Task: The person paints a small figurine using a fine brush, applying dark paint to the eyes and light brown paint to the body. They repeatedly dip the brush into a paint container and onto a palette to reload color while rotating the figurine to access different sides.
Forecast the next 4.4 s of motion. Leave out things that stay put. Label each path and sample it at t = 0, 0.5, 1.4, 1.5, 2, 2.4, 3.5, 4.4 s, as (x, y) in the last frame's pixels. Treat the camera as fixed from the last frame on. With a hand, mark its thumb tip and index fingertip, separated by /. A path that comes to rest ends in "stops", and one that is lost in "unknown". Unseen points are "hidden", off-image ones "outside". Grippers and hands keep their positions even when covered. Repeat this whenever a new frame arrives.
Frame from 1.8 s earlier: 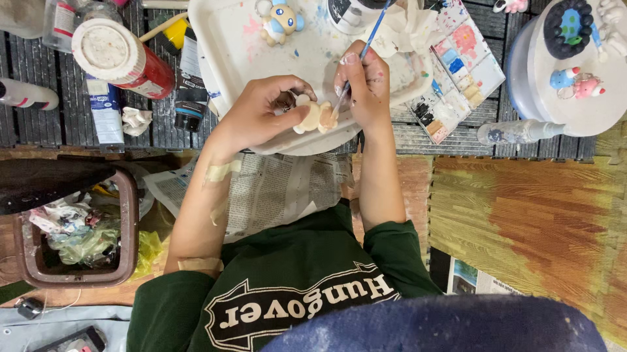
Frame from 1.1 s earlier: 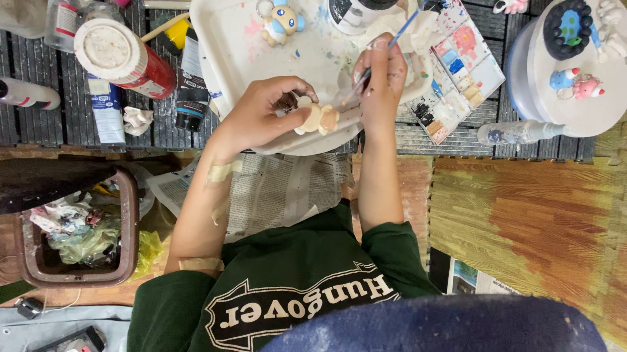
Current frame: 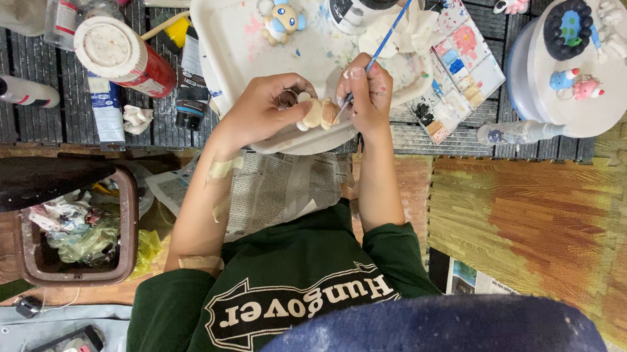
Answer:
fine blue paintbrush: (372, 61) (374, 59) (412, 54) (413, 56) (389, 55) (380, 58) (375, 57) (374, 58)
right hand: (358, 67)/(352, 84) (359, 64)/(352, 82) (399, 55)/(384, 64) (402, 52)/(388, 62) (360, 66)/(357, 75) (355, 66)/(351, 75) stops

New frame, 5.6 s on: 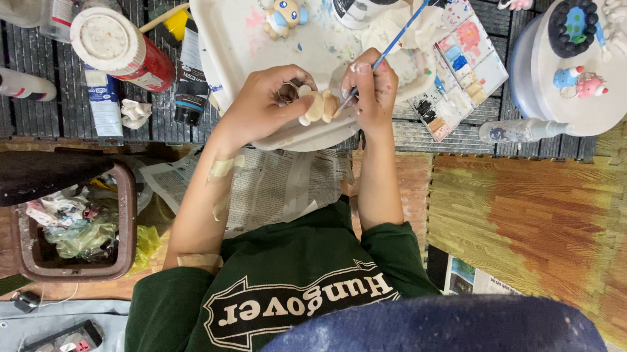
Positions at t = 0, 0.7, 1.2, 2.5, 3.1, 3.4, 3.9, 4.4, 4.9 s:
cream and tan animal figurine keychain: (317, 106) (318, 105) (317, 106) (314, 82) (307, 69) stops
fine blue paintbrush: (383, 57) (382, 55) (384, 57) (412, 68) (382, 88) (378, 90) stops
left hand: (309, 101)/(309, 90) (309, 100)/(309, 89) (309, 100)/(309, 90) (304, 88)/(298, 72) (302, 81)/(288, 66) stops
right hand: (365, 63)/(357, 77) (360, 63)/(354, 77) (364, 65)/(357, 78) (374, 57)/(383, 58) (338, 68)/(352, 68) (336, 69)/(353, 71) (332, 70)/(346, 72) stops

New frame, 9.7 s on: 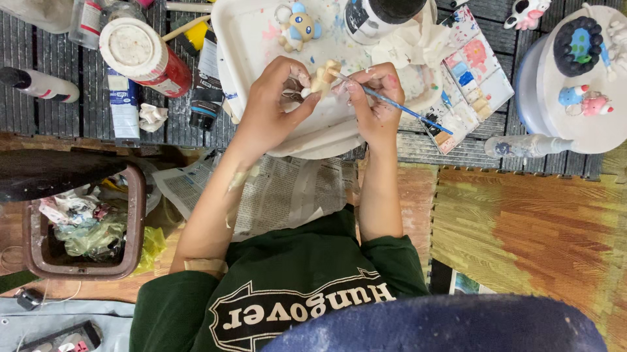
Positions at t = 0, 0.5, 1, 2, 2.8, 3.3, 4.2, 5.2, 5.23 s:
fine blue paintbrush: (392, 102) (394, 100) (394, 101) (396, 101) (391, 105) (390, 102) (388, 102) (400, 91) (400, 91)

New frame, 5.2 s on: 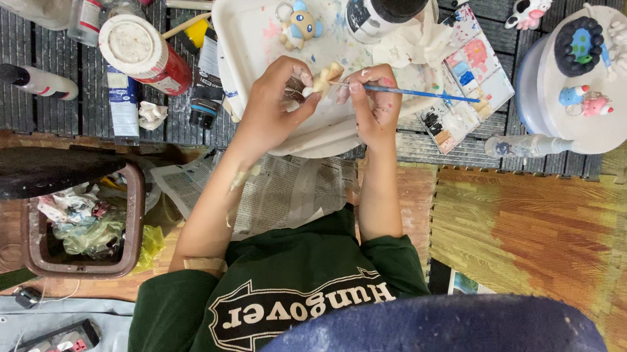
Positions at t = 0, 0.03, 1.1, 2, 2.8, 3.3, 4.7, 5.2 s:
fine blue paintbrush: (403, 91) (403, 91) (409, 89) (414, 88) (391, 98) (383, 98) stops
right hand: (355, 82)/(361, 80) (354, 82)/(361, 80) (361, 76)/(368, 74) (369, 76)/(377, 74) (354, 74)/(362, 77) (345, 74)/(357, 74) (342, 82)/(355, 80) (340, 81)/(354, 77)

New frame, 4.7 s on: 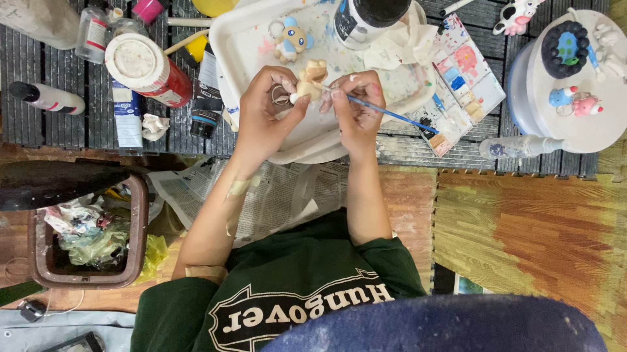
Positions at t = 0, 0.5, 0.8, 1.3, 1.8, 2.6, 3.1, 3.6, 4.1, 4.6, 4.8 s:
cream and tan animal figurine keychain: (311, 81) (311, 81) (312, 82) (311, 81) (310, 79) (312, 83) (310, 82) (314, 81) (323, 83) (303, 79) (297, 76)
fine blue paintbrush: (375, 108) (377, 107) (377, 106) (379, 106) (384, 104) (381, 104) (372, 99) (346, 107) (357, 111) (355, 109) (365, 107)
left hand: (308, 100)/(294, 86) (309, 101)/(294, 87) (310, 100)/(295, 86) (309, 100)/(294, 86) (308, 99)/(294, 85) (310, 100)/(296, 89) (308, 98)/(294, 86) (306, 100)/(292, 87) (309, 102)/(298, 65) (305, 105)/(287, 56) (299, 99)/(278, 51)
right hand: (335, 89)/(348, 88) (333, 88)/(346, 85) (335, 88)/(346, 85) (338, 86)/(350, 80) (344, 83)/(353, 81) (342, 84)/(352, 84) (367, 73)/(358, 70) (310, 96)/(337, 89) (317, 98)/(349, 89) (318, 96)/(344, 84) (356, 77)/(360, 65)

